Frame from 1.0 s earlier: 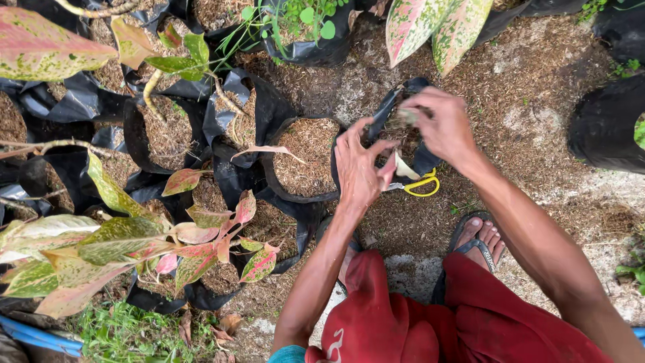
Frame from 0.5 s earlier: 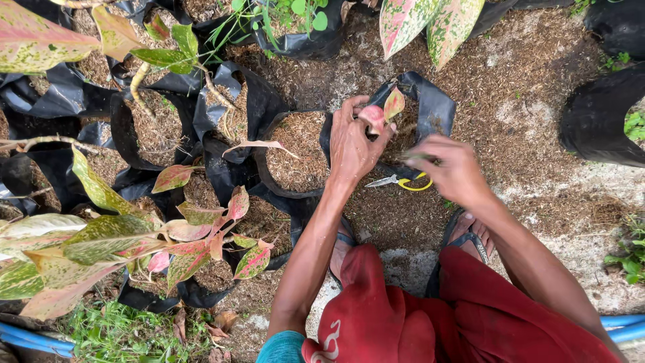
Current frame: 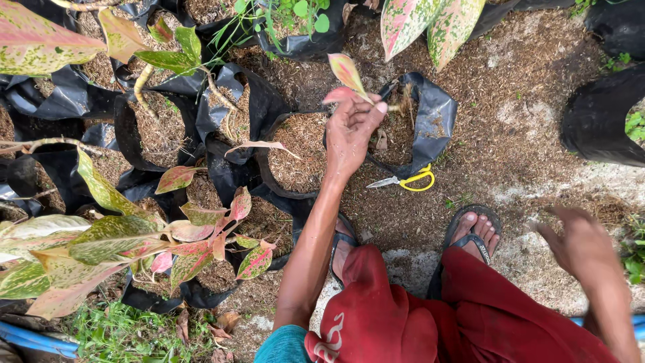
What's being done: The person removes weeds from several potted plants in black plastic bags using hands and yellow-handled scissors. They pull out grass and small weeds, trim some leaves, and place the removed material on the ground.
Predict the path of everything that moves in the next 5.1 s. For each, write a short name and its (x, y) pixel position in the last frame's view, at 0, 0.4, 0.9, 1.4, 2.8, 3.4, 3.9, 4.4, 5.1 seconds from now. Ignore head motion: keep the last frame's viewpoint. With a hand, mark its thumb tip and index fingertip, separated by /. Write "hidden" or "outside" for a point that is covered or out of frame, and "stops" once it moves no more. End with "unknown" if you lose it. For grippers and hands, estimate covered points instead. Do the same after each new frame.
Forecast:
small pink-leaved seedling: (351, 87) (325, 95) (381, 102) (368, 109) (381, 113) (413, 109) (413, 121) (411, 120) (400, 102)
left hand: (381, 111)/(378, 102) (359, 116)/(355, 110) (400, 129)/(397, 114) (387, 126)/(387, 119) (389, 129)/(393, 124) (401, 125)/(400, 134) (402, 128)/(403, 131) (401, 125)/(404, 131) (348, 182)/(346, 174)
right hand: (528, 226)/(542, 211) (381, 144)/(384, 130) (571, 227)/(591, 217) (429, 156)/(428, 148) (410, 178)/(424, 146) (426, 177)/(429, 145) (408, 160)/(419, 112) (413, 135)/(416, 121) (446, 143)/(438, 147)

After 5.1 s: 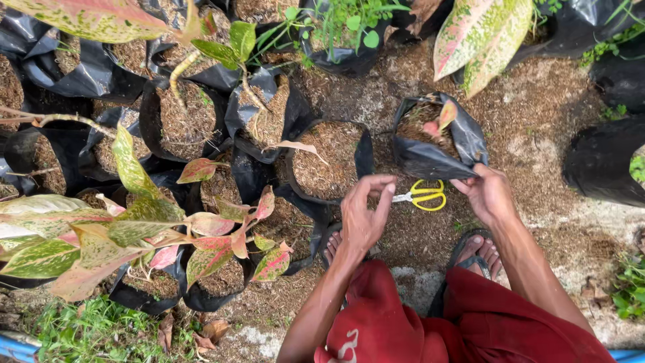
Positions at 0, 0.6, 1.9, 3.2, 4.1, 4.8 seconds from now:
small pink-leaved seedling: (439, 121) (397, 91) (332, 119) stops
black plastic planting bag with soil: (437, 137) (402, 106) (345, 117) stops
black plastic planting bag with weeds: (343, 44) (343, 44) (384, 37) (475, 105) (476, 112) (491, 110)
clump of grass and leafy weeds: (343, 20) (343, 20) outside (564, 83) (564, 94) (602, 49)
left hand: (391, 187)/(388, 179) (353, 207)/(361, 220) (386, 144)/(390, 142) (462, 105)/(442, 64) (467, 118)/(454, 96) (479, 104)/(459, 80)
right hand: (473, 167)/(465, 169) (443, 139)/(441, 145) (417, 46)/(417, 51) (524, 87)/(520, 85) (517, 81)/(516, 77) (568, 53)/(568, 44)

